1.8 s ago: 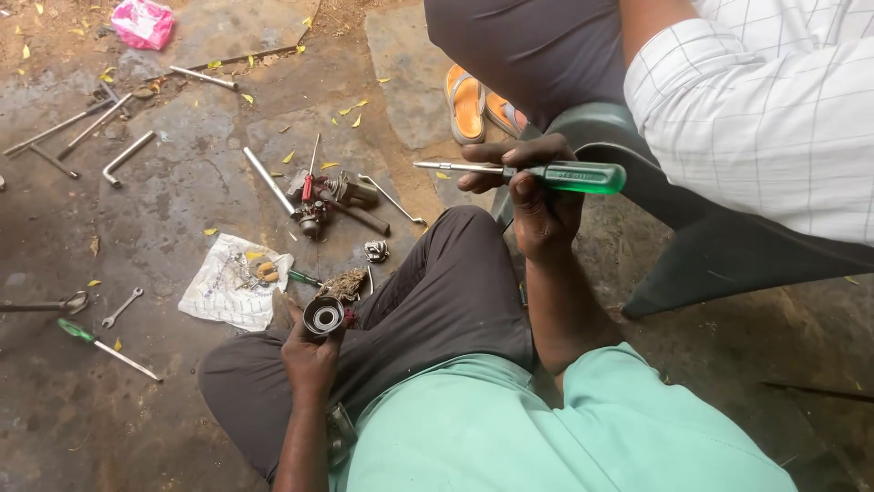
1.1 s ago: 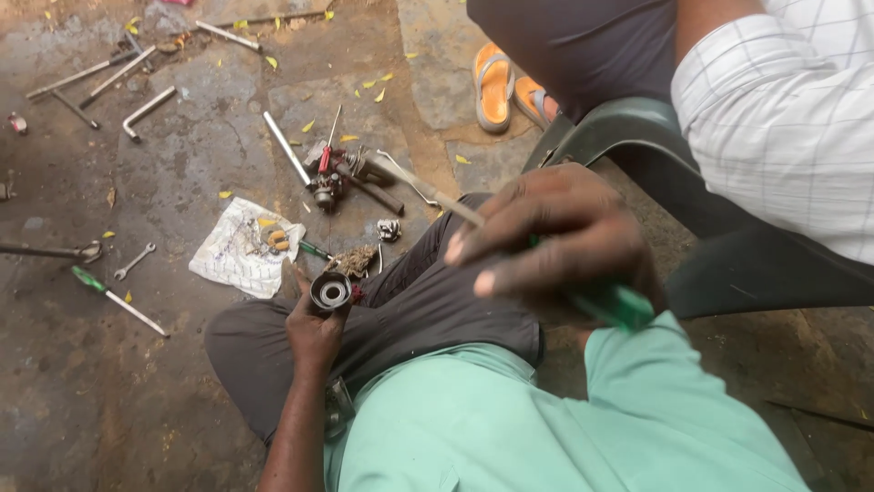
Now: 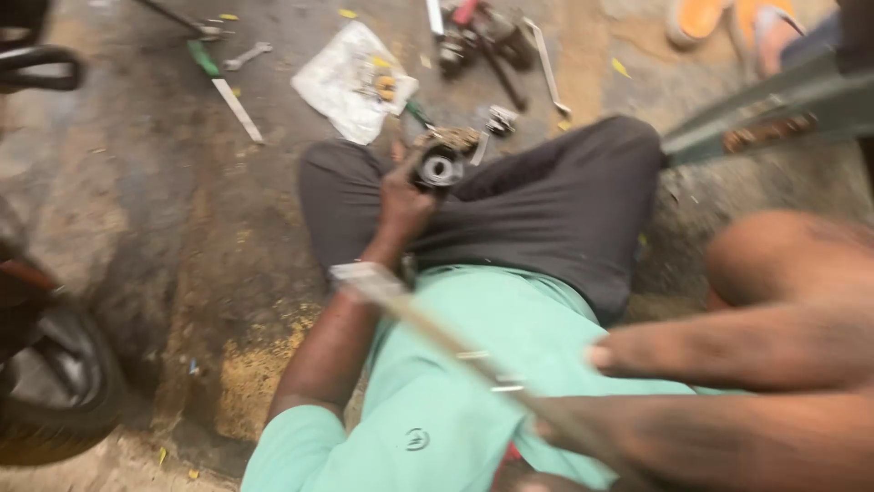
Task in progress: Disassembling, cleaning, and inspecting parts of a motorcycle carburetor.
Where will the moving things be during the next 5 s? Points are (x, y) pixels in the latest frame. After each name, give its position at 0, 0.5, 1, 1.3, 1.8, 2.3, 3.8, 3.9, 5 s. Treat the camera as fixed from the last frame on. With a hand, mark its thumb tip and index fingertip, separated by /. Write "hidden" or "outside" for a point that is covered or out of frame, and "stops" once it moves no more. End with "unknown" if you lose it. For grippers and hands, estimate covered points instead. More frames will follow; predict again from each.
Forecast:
green-handled flat screwdriver: hidden (768, 188) (670, 124) outside outside outside (602, 131) (592, 133) (480, 179)
round black carburetor slide with diaphragm: (438, 169) (438, 166) (426, 163) (429, 164) (427, 165) (431, 169) (430, 165) (432, 173) (457, 177)
left hand: (445, 176)/(435, 144) (450, 178)/(441, 153) (447, 179)/(436, 154) (446, 178)/(439, 157) (444, 179)/(436, 159) (448, 180)/(439, 157) (448, 166)/(437, 140) (452, 173)/(442, 147) (456, 179)/(450, 164)

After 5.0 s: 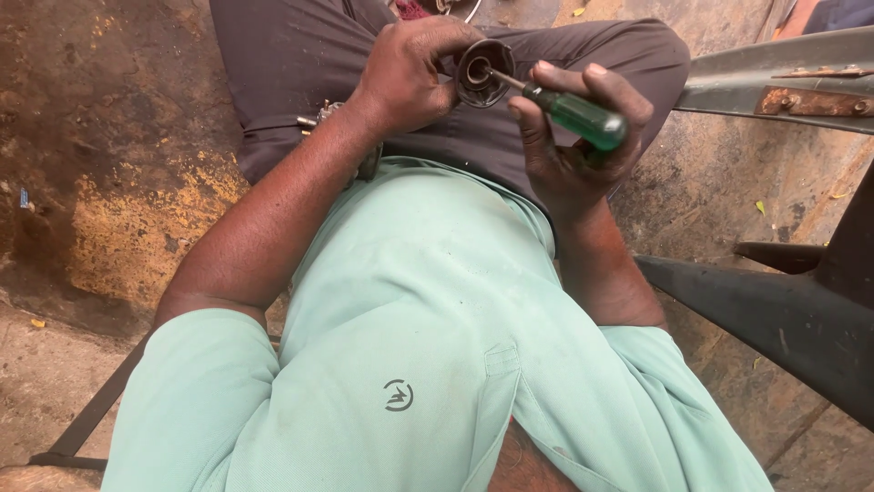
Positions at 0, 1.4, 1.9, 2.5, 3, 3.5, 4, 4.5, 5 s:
green-handled flat screwdriver: (549, 101) (532, 101) (553, 106) (592, 39) (501, 103) (499, 112) (494, 118) stops
round black carburetor slide with diaphragm: (485, 71) (474, 60) (462, 55) (451, 29) (471, 31) (473, 44) (469, 52) stops
left hand: (481, 74)/(486, 48) (470, 60)/(474, 36) (474, 66)/(467, 39) (488, 56)/outside (500, 65)/(493, 19) (496, 82)/(494, 44) (494, 87)/(497, 48) (490, 87)/(490, 53) (492, 89)/(494, 41)
right hand: (519, 109)/(591, 79) (499, 103)/(571, 72) (546, 122)/(604, 85) (567, 45)/(564, 34) (493, 64)/(477, 47) (489, 80)/(474, 60) (487, 79)/(473, 60) (483, 82)/(470, 68) (487, 82)/(471, 60)

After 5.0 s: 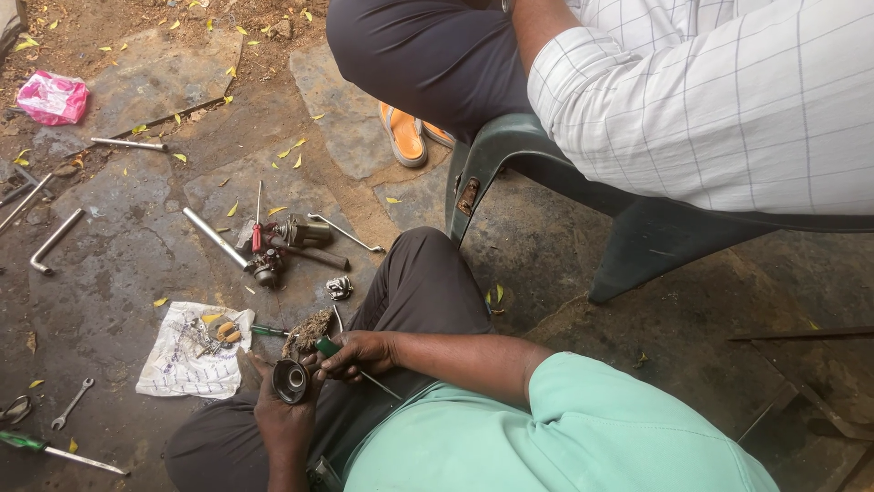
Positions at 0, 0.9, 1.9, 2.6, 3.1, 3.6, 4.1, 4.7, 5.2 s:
green-handled flat screwdriver: (354, 366) (359, 366) (357, 364) (328, 366) (348, 371) (394, 281) (409, 269) (564, 235) (439, 238)
round black carburetor slide with diaphragm: (291, 380) (292, 381) (278, 373) (273, 375) (260, 387) (274, 378) (288, 375) (266, 386) (272, 387)
left hand: (320, 371)/(297, 359) (324, 372)/(304, 364) (313, 364)/(300, 361) (307, 369)/(295, 362) (292, 370)/(283, 369) (302, 372)/(284, 365) (312, 369)/(286, 359) (294, 375)/(270, 371) (301, 374)/(285, 367)
right hand: (324, 366)/(310, 369) (329, 364)/(323, 370) (331, 365)/(339, 366) (306, 388)/(299, 374) (330, 389)/(346, 381) (374, 295)/(383, 284) (390, 278)/(395, 264) (562, 204)/(638, 157) (424, 212)/(422, 188)

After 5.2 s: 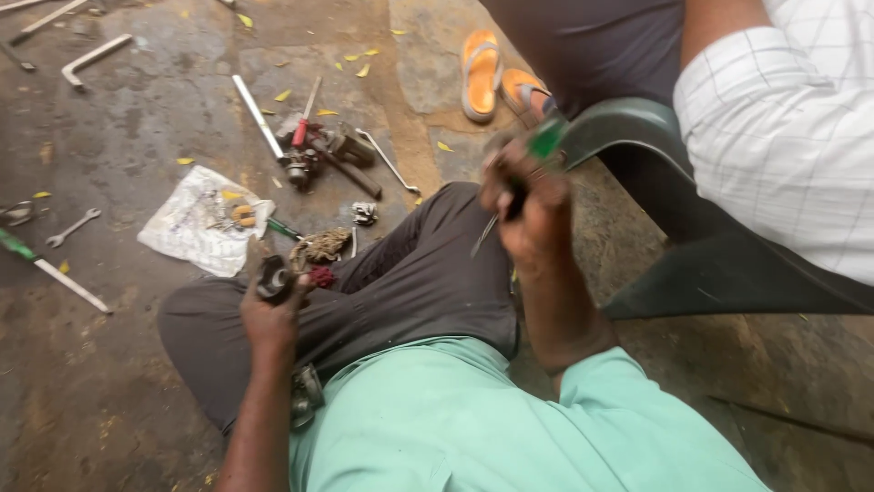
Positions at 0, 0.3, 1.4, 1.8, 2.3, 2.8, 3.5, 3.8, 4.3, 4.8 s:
green-handled flat screwdriver: (516, 186) (459, 212) (435, 233) (504, 172) (437, 205) (442, 227) (394, 209) (403, 187) (401, 191) (397, 193)
round black carburetor slide with diaphragm: (275, 280) (234, 276) (273, 275) (274, 277) (278, 280) (276, 269) (308, 276) (306, 275) stops
left hand: (307, 277)/(291, 265) (273, 273)/(257, 264) (305, 278)/(287, 266) (302, 279)/(285, 270) (309, 280)/(287, 268) (306, 271)/(290, 260) (318, 282)/(305, 263) (322, 277)/(304, 262) stops
right hand: (517, 153)/(516, 129) (415, 215)/(410, 149) (423, 251)/(411, 188) (501, 191)/(488, 132) (426, 227)/(413, 186) (410, 224)/(415, 215) (371, 223)/(369, 214) (408, 183)/(410, 162) (411, 183)/(419, 158) (406, 189)/(414, 163)

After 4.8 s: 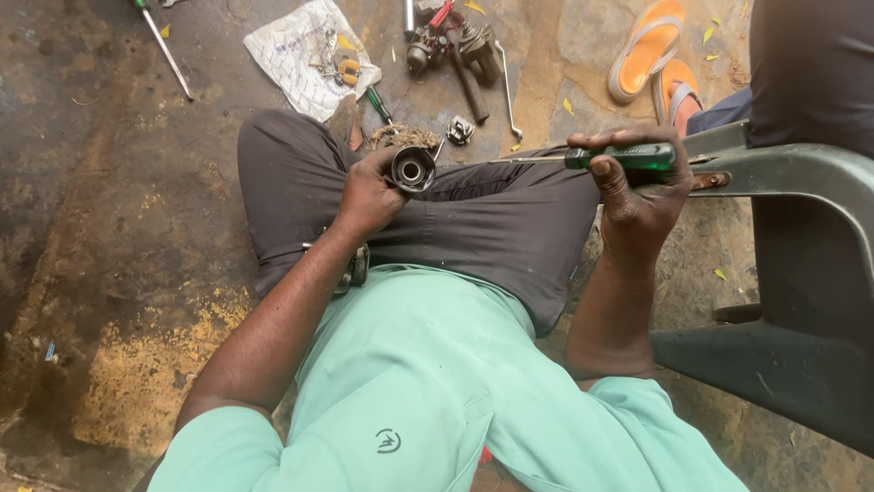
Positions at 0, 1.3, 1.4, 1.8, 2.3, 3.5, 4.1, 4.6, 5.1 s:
green-handled flat screwdriver: (580, 159) (445, 225) (447, 226) (446, 227) (447, 227) (441, 210) (442, 215) (458, 223) (457, 230)
round black carburetor slide with diaphragm: (412, 169) (423, 201) (429, 209) (428, 199) (430, 200) (390, 166) (396, 152) (405, 152) (408, 157)
left hand: (422, 181)/(417, 159) (433, 206)/(427, 182) (434, 211)/(430, 187) (435, 205)/(431, 183) (436, 205)/(432, 182) (415, 170)/(407, 167) (417, 177)/(403, 151) (430, 181)/(419, 147) (432, 187)/(423, 158)
right hand: (597, 160)/(619, 140) (427, 183)/(408, 178) (429, 186)/(410, 179) (428, 176)/(409, 175) (429, 175)/(407, 162) (422, 188)/(421, 190) (423, 191)/(417, 191) (436, 194)/(430, 195) (437, 197)/(429, 199)

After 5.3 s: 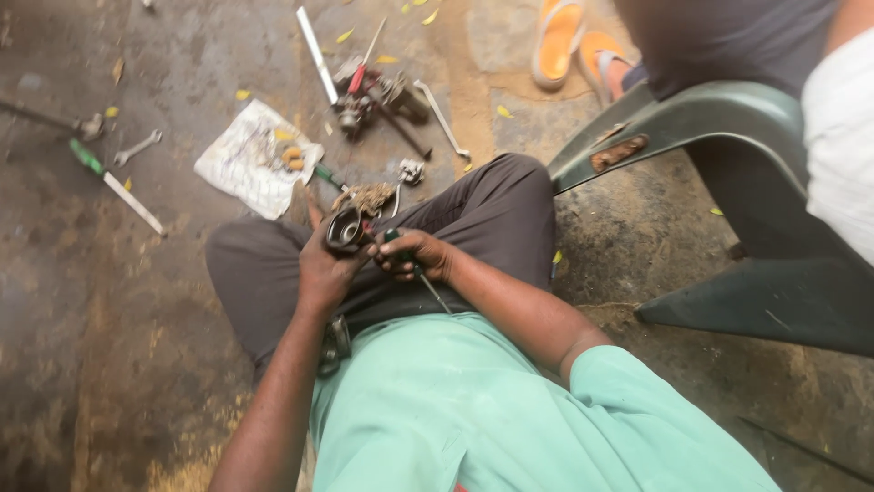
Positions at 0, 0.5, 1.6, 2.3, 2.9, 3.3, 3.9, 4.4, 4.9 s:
green-handled flat screwdriver: (414, 268) (408, 272) (410, 279) (409, 280) (409, 279) (409, 280) (410, 278) (426, 257) (426, 221)
round black carburetor slide with diaphragm: (345, 231) (335, 236) (343, 240) (337, 240) (335, 240) (335, 240) (334, 237) (326, 245) (359, 257)
left hand: (374, 250)/(356, 223) (365, 251)/(347, 218) (370, 259)/(355, 231) (363, 259)/(354, 241) (362, 258)/(355, 242) (363, 257)/(356, 241) (362, 254)/(355, 239) (356, 247)/(342, 234) (385, 259)/(367, 241)
right hand: (385, 250)/(376, 253) (377, 254)/(375, 262) (377, 258)/(371, 268) (374, 262)/(375, 272) (374, 261)/(376, 270) (375, 261)/(376, 270) (377, 258)/(378, 269) (397, 217)/(401, 217) (470, 199)/(464, 220)

